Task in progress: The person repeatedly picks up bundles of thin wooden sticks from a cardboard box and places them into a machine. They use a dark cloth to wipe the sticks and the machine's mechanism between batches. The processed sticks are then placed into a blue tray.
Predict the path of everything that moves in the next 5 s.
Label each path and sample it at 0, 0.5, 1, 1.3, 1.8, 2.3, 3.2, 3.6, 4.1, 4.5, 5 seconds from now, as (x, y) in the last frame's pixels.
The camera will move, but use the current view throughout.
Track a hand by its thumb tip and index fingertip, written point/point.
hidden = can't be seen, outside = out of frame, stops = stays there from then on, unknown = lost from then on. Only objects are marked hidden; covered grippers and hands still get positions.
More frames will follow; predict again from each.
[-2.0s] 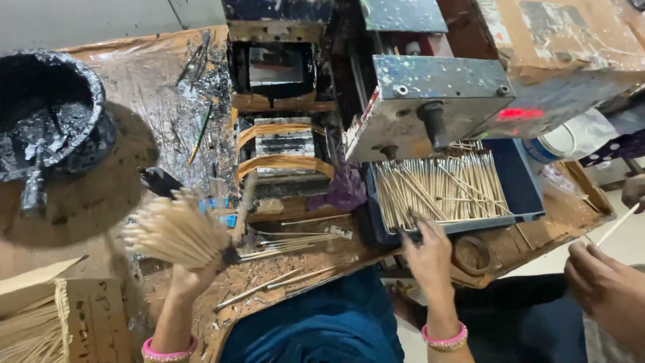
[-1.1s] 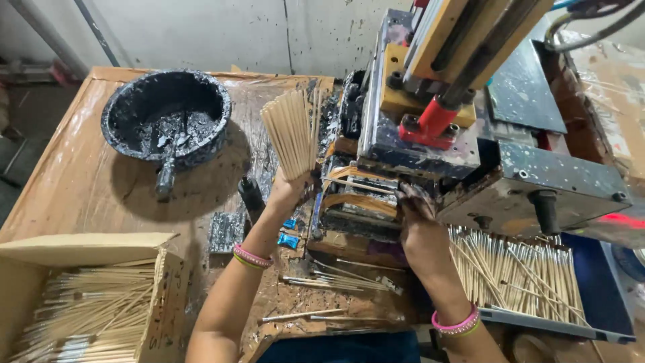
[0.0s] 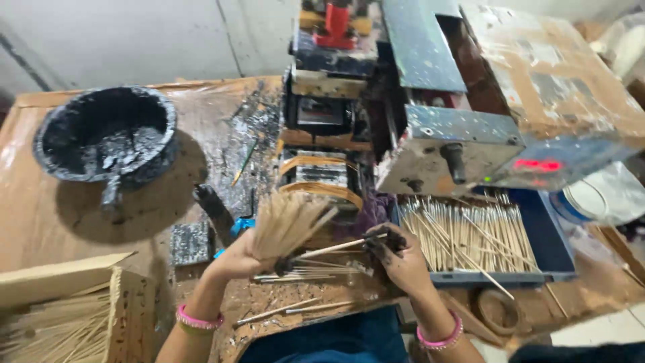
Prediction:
bundle of thin wooden sticks: (285, 227) (224, 131) (218, 142) (182, 201) (261, 213) (229, 132) (168, 223) (304, 228) (227, 132) (228, 137) (189, 211)
thin wooden stick: (333, 248) (297, 169) (299, 175) (404, 219) hidden hidden hidden hidden hidden hidden hidden
thin wooden stick: hidden hidden hidden hidden (323, 240) (303, 171) (413, 215) hidden hidden hidden hidden
thin wooden stick: hidden hidden hidden hidden hidden hidden hidden (346, 248) (296, 169) (284, 170) (416, 215)
left hand: (278, 260)/(288, 244) (249, 167)/(251, 161) (242, 171)/(247, 168) (218, 228)/(215, 219) (265, 250)/(271, 236) (252, 167)/(256, 163) (211, 245)/(210, 237) (290, 263)/(297, 249) (248, 164)/(254, 158) (251, 165)/(256, 161) (227, 238)/(227, 229)
right hand: (370, 242)/(367, 235) (346, 190)/(333, 171) (345, 189)/(341, 178) (413, 240)/(413, 223) (359, 236)/(355, 228) (350, 192)/(336, 173) (420, 246)/(425, 231) (371, 241)/(367, 234) (341, 185)/(331, 170) (350, 188)/(343, 173) (423, 246)/(426, 236)

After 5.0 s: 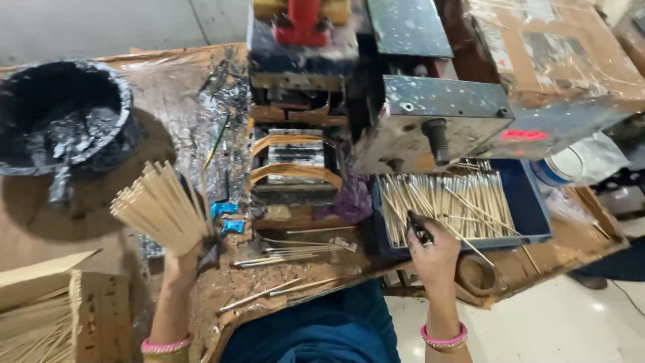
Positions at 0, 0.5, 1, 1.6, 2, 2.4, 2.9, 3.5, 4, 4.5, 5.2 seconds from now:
bundle of thin wooden sticks: (161, 209) (253, 214) (192, 118) (178, 162) (243, 247) (192, 175) (201, 123) (165, 185) (273, 225) (196, 116) (201, 223)
thin wooden stick: hidden (308, 237) (270, 158) (285, 189) hidden hidden hidden hidden hidden hidden hidden
thin wooden stick: hidden hidden hidden hidden (297, 231) (283, 209) (274, 159) (353, 185) hidden hidden hidden
thin wooden stick: hidden hidden hidden hidden hidden hidden hidden hidden (312, 240) (268, 160) (301, 186)
left hand: (206, 234)/(206, 225) (254, 252)/(261, 242) (223, 150)/(228, 151) (212, 184)/(214, 180) (256, 269)/(260, 263) (222, 205)/(225, 193) (230, 150)/(235, 153) (204, 215)/(207, 215) (264, 263)/(275, 238) (224, 151)/(227, 148) (221, 235)/(222, 231)
right hand: (408, 231)/(412, 220) (349, 225)/(344, 219) (323, 175)/(313, 159) (348, 203)/(343, 191) (374, 254)/(378, 232) (337, 216)/(328, 205) (329, 177)/(315, 160) (383, 222)/(385, 211) (345, 227)/(341, 218) (322, 174)/(306, 157) (359, 200)/(358, 188)

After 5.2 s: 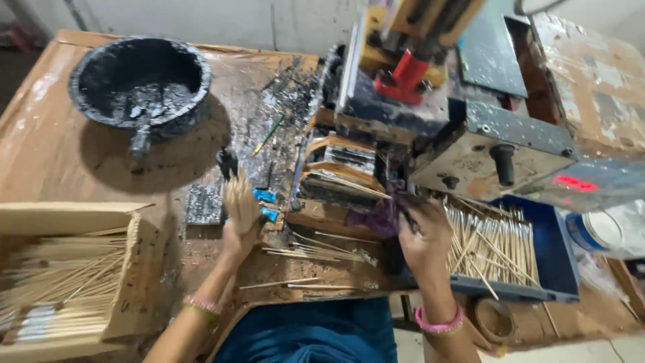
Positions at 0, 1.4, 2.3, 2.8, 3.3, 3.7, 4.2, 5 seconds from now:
bundle of thin wooden sticks: (240, 202) (264, 105) (323, 212) (270, 98) (264, 107) (203, 193) (265, 165) (264, 103)
thin wooden stick: hidden hidden (355, 234) (330, 148) (336, 150) (437, 216) hidden hidden
thin wooden stick: hidden hidden hidden hidden hidden hidden (334, 214) (324, 151)
left hand: (256, 217)/(256, 214) (286, 141)/(289, 142) (301, 242)/(317, 228) (287, 133)/(290, 135) (283, 144)/(287, 148) (237, 219)/(236, 211) (276, 198)/(279, 182) (283, 140)/(287, 141)
right hand: (404, 209)/(406, 197) (378, 174)/(371, 158) (388, 233)/(385, 225) (376, 171)/(363, 152) (377, 170)/(372, 159) (440, 247)/(444, 232) (383, 223)/(378, 214) (376, 171)/(371, 161)

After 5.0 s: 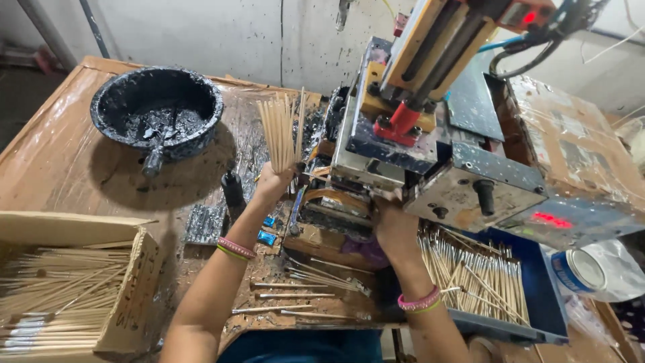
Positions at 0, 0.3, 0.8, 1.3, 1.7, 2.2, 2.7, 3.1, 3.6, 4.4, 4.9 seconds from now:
bundle of thin wooden sticks: (279, 134) (242, 164) (331, 237) (288, 200) (270, 193) (269, 127) (275, 133) (274, 127) (280, 132) (325, 245) (278, 134)
thin wooden stick: (331, 183) (365, 218) hidden hidden hidden hidden hidden hidden hidden hidden hidden
thin wooden stick: hidden hidden (362, 257) (331, 238) (335, 244) (334, 176) (337, 177) (347, 180) (330, 181) hidden hidden
thin wooden stick: hidden hidden hidden hidden hidden hidden hidden hidden hidden (355, 275) (332, 182)
left hand: (292, 169)/(296, 171) (262, 191)/(262, 193) (308, 262)/(311, 258) (283, 235)/(296, 213) (278, 229)/(286, 213) (287, 166)/(290, 170) (294, 165)/(296, 169) (291, 164)/(294, 166) (288, 166)/(292, 171) (305, 268)/(321, 259) (292, 166)/(295, 165)
right hand: (378, 206)/(374, 196) (404, 253)/(404, 242) (395, 267)/(397, 255) (372, 240)/(372, 231) (387, 259)/(384, 252) (381, 207)/(368, 185) (380, 208)/(376, 185) (386, 221)/(383, 192) (370, 204)/(367, 192) (390, 279)/(390, 270) (373, 212)/(366, 194)

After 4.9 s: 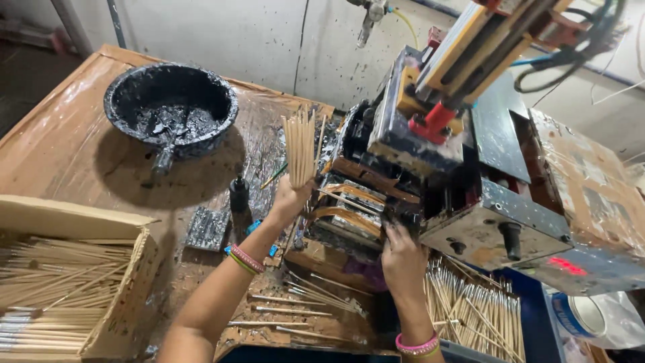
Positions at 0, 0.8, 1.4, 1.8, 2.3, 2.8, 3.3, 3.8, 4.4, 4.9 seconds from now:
bundle of thin wooden sticks: (300, 149) (271, 249) (303, 224) (302, 148) (301, 155) (268, 230) (297, 148) (302, 148) (222, 202) (301, 205)
thin wooden stick: (351, 203) (383, 251) hidden hidden hidden hidden hidden hidden hidden hidden
thin wooden stick: hidden hidden (348, 271) (352, 204) (355, 206) hidden hidden hidden hidden hidden
thin wooden stick: hidden hidden hidden hidden hidden (320, 244) (351, 207) (360, 202) (452, 292) hidden
thin wooden stick: hidden hidden hidden hidden hidden hidden hidden hidden (273, 192) (352, 257)
left hand: (311, 181)/(313, 181) (256, 267)/(268, 250) (300, 255)/(312, 245) (312, 182)/(312, 180) (314, 188)/(315, 189) (277, 257)/(281, 251) (308, 188)/(312, 184) (314, 184)/(315, 185) (250, 236)/(249, 230) (303, 236)/(313, 222)
right hand: (389, 237)/(383, 218) (419, 291)/(425, 277) (395, 283)/(395, 276) (388, 235)/(384, 218) (390, 233)/(388, 225) (433, 317)/(444, 302) (392, 249)/(381, 224) (397, 233)/(392, 219) (446, 315)/(454, 306) (395, 273)/(395, 262)

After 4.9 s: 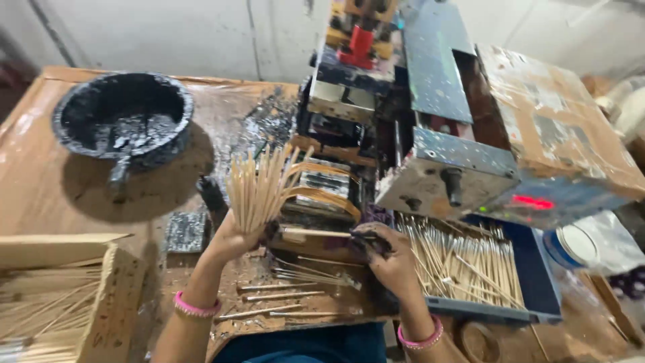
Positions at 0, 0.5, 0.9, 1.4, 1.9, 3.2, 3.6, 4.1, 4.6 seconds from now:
bundle of thin wooden sticks: (258, 192) (246, 133) (241, 138) (181, 203) (235, 171) (186, 199) (243, 200) (245, 137) (241, 154)
thin wooden stick: (317, 233) (318, 174) (369, 207) (434, 249) hidden hidden hidden hidden hidden
thin wooden stick: hidden hidden hidden (216, 175) (317, 215) (432, 255) hidden hidden hidden
thin wooden stick: hidden hidden hidden hidden hidden hidden (309, 233) (310, 172) (311, 176)
left hand: (266, 221)/(273, 206) (270, 165)/(272, 167) (265, 167)/(266, 166) (215, 226)/(208, 219) (255, 198)/(256, 188) (220, 219)/(219, 215) (254, 225)/(264, 213) (264, 161)/(265, 156) (260, 183)/(260, 186)
right hand: (362, 241)/(360, 230) (362, 202)/(356, 186) (361, 195)/(358, 185) (427, 278)/(435, 265) (360, 227)/(354, 214) (427, 278)/(435, 264) (352, 237)/(350, 229) (352, 199)/(346, 180) (353, 196)/(349, 186)

